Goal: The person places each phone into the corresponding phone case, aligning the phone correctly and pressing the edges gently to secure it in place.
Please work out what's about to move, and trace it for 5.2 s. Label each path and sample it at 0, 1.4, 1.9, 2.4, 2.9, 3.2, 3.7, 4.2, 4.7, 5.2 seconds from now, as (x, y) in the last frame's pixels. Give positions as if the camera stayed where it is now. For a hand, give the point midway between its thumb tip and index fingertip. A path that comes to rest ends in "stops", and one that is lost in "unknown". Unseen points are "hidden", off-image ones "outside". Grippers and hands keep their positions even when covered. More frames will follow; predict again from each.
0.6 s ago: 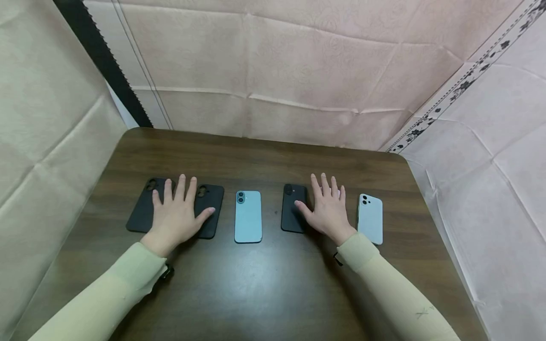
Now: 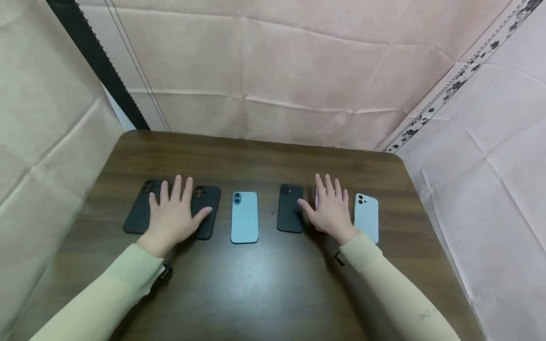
pink phone: hidden (326, 209) (326, 209) (326, 209) (326, 209) (325, 208) (328, 207) (326, 206) (324, 205) (313, 201)

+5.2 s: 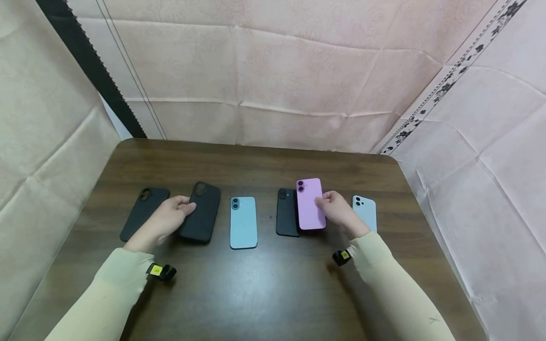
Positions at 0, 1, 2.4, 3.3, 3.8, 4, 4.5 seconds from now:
black phone case: (200, 212) (235, 203) (252, 204) (258, 207) stops
pink phone: (311, 204) (284, 204) (270, 202) (265, 206) (262, 207) stops
left hand: (191, 202) (226, 198) (242, 201) (249, 204) stops
right hand: (317, 200) (292, 200) (277, 199) (271, 202) stops

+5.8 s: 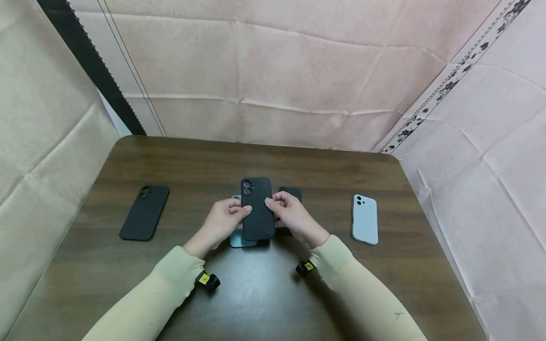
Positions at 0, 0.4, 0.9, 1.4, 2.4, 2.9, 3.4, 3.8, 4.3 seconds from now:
black phone case: (258, 208) (258, 211) (258, 210) (262, 214) (257, 219) (257, 220) (257, 221) stops
left hand: (249, 209) (250, 210) (250, 210) (252, 211) (244, 195) (244, 195) (243, 197) (245, 198) (247, 200)

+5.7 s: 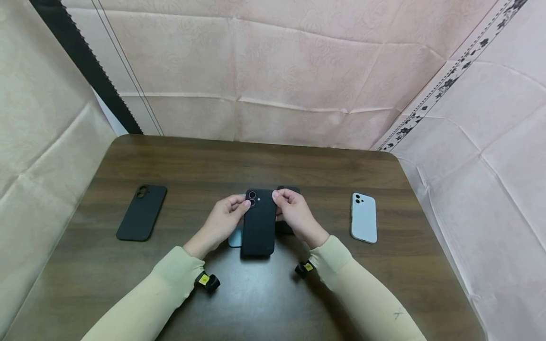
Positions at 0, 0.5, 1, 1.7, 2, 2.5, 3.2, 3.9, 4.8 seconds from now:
black phone case: (259, 222) (259, 220) (263, 211) (261, 208) (257, 202) (254, 200) (254, 198) (262, 189) (266, 200)
left hand: (249, 202) (249, 202) (253, 208) (249, 206) (245, 201) (243, 199) (241, 196) (250, 206) (251, 215)
right hand: (270, 196) (270, 194) (275, 188) (271, 194) (267, 202) (260, 212) (258, 210) (265, 201) (276, 192)

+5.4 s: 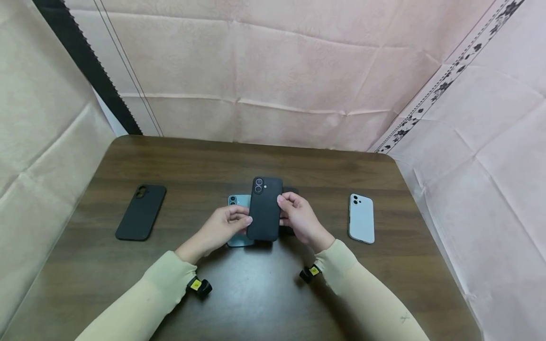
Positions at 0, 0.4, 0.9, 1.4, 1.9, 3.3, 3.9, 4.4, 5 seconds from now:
black phone case: (264, 208) (268, 229) (278, 256) (278, 270) stops
left hand: (250, 217) (254, 226) (264, 253) (264, 265) (265, 267) (264, 266) (250, 239) (236, 216) (241, 213)
right hand: (275, 201) (277, 219) (287, 246) (287, 258) (287, 259) (286, 257) (300, 220) (326, 206) (350, 204)

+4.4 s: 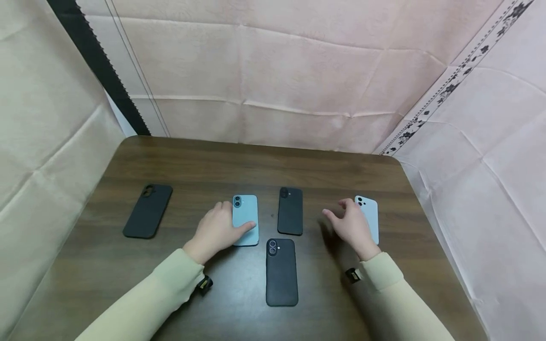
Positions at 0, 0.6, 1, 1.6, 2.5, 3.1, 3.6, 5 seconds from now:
pale blue phone case: (367, 220) (367, 220) (365, 219) (365, 219) (362, 218) (362, 216) (364, 217) (340, 207)
left hand: (240, 215) (245, 213) (245, 214) (242, 219) (243, 220) (237, 217) (234, 212) (234, 205)
right hand: (330, 207) (353, 206) (360, 209) (364, 214) (362, 216) (364, 214) (372, 213) (348, 200)

